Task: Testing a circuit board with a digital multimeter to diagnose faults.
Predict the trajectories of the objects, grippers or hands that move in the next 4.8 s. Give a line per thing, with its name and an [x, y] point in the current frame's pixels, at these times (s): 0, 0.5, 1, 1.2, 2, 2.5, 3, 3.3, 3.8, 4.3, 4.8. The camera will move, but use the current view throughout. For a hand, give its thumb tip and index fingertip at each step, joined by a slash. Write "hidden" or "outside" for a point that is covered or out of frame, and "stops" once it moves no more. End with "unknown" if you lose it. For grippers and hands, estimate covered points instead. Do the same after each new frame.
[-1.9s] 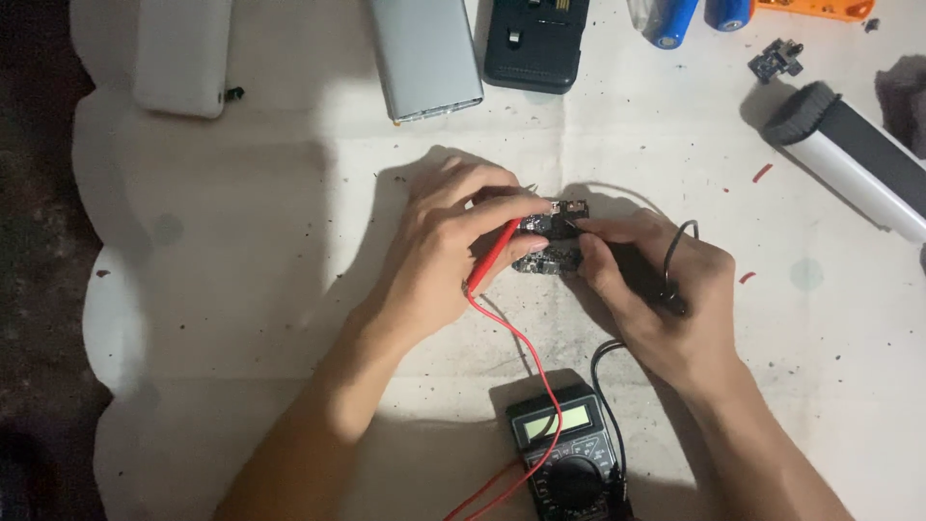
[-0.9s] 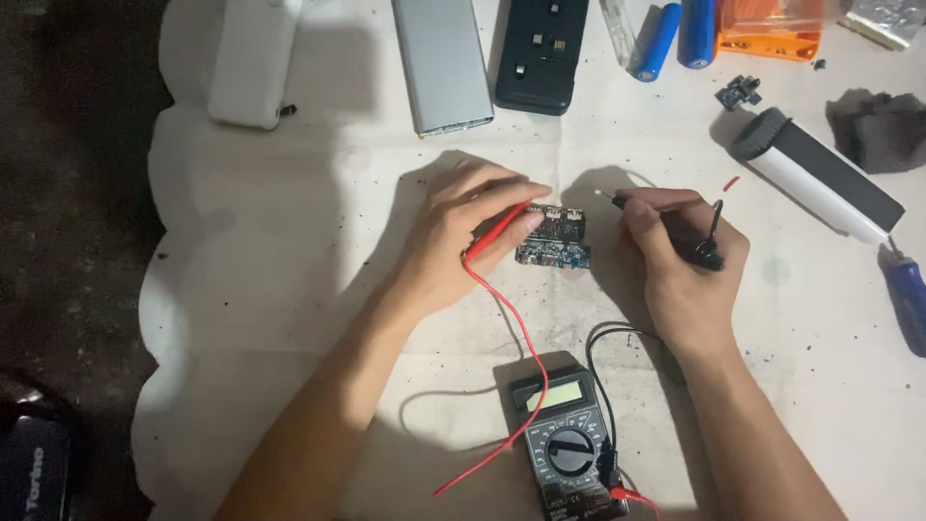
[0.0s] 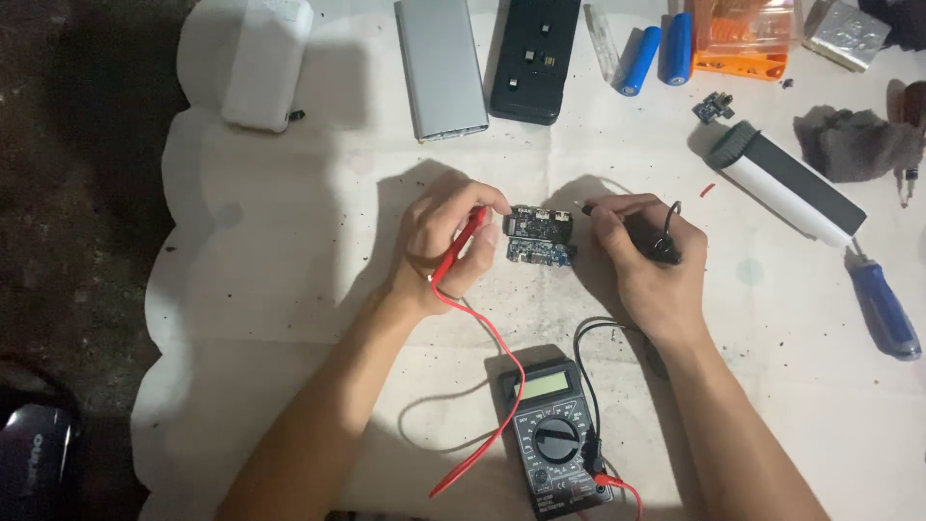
red multimeter probe: [460, 242] [441, 246] [436, 219] [431, 234] [488, 222] [485, 207] stops
left hand: [498, 230]/[505, 219] [469, 198]/[481, 199] [498, 199]/[479, 221] [481, 196]/[480, 215] [511, 228]/[513, 203] [473, 182]/[509, 208] [475, 183]/[507, 215] [474, 189]/[507, 219] [477, 188]/[507, 214] [477, 189]/[507, 214] [463, 184]/[509, 211]
right hand: [594, 211]/[596, 225] [589, 215]/[590, 225] [587, 210]/[592, 224] [587, 207]/[594, 225] [588, 218]/[586, 218] [599, 210]/[585, 225] [591, 202]/[586, 227] [595, 203]/[594, 233] [579, 209]/[585, 239] stops

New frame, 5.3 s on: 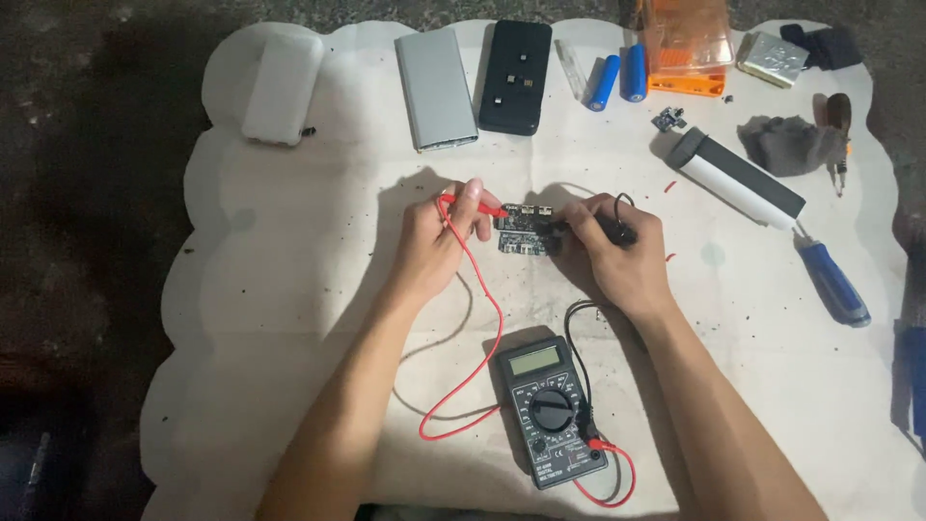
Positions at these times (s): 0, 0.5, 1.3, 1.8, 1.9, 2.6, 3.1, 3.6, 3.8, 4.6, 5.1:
right hand: [566, 205]/[568, 228] [565, 203]/[567, 225] [562, 206]/[569, 231] [562, 206]/[568, 233] [561, 203]/[563, 229] [567, 202]/[566, 227] [557, 209]/[559, 236] [555, 212]/[557, 235] [555, 213]/[559, 236] [555, 211]/[550, 224] [556, 214]/[556, 233]

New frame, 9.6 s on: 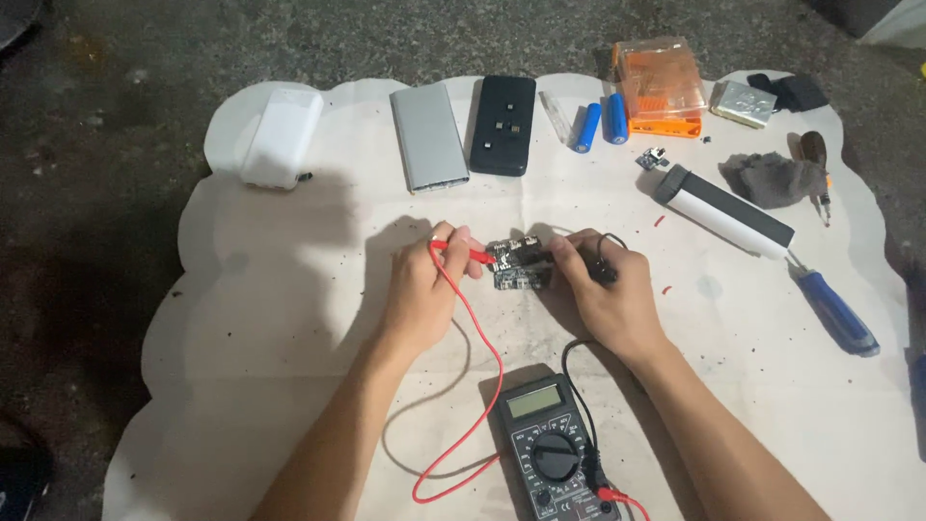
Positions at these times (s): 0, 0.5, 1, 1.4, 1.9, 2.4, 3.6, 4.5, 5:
red multimeter probe: [467, 253] [468, 247] [476, 251] [477, 253] [469, 250] [465, 246] [481, 264] stops
black multimeter probe: [590, 263] [606, 269] [592, 266] [610, 266] [590, 268] [589, 270] [599, 278] stops
left hand: [462, 231]/[477, 254] [464, 230]/[479, 250] [473, 233]/[483, 252] [473, 235]/[484, 258] [469, 233]/[476, 256] [462, 225]/[476, 249] [485, 242]/[488, 271] [489, 244]/[496, 265] [489, 244]/[497, 262]
right hand: [550, 239]/[552, 260] [573, 238]/[561, 243] [554, 242]/[554, 260] [574, 229]/[561, 260] [555, 248]/[554, 266] [550, 248]/[553, 272] [560, 243]/[554, 275] [564, 246]/[562, 285] [561, 246]/[572, 293]

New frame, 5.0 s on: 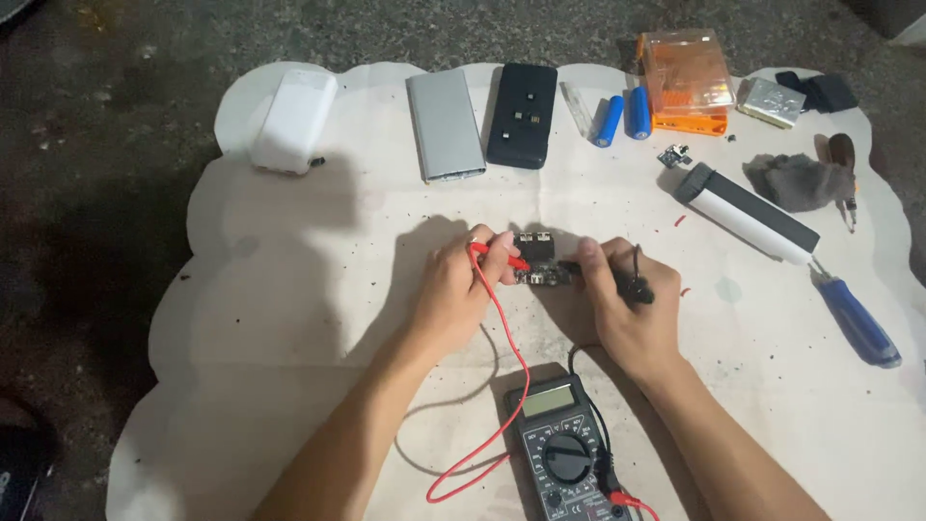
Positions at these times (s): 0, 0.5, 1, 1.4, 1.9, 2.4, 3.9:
black multimeter probe: [621, 282] [648, 287] [620, 273] [614, 280] [609, 269] stops
left hand: [506, 239]/[512, 257] [507, 239]/[512, 258] [504, 236]/[513, 258] [490, 230]/[496, 263] [498, 232]/[496, 267] stops
right hand: [581, 243]/[589, 292] [625, 230]/[600, 276] [592, 236]/[596, 278] [574, 246]/[576, 288] [551, 262]/[565, 267] [591, 238]/[566, 268] [587, 240]/[564, 270]

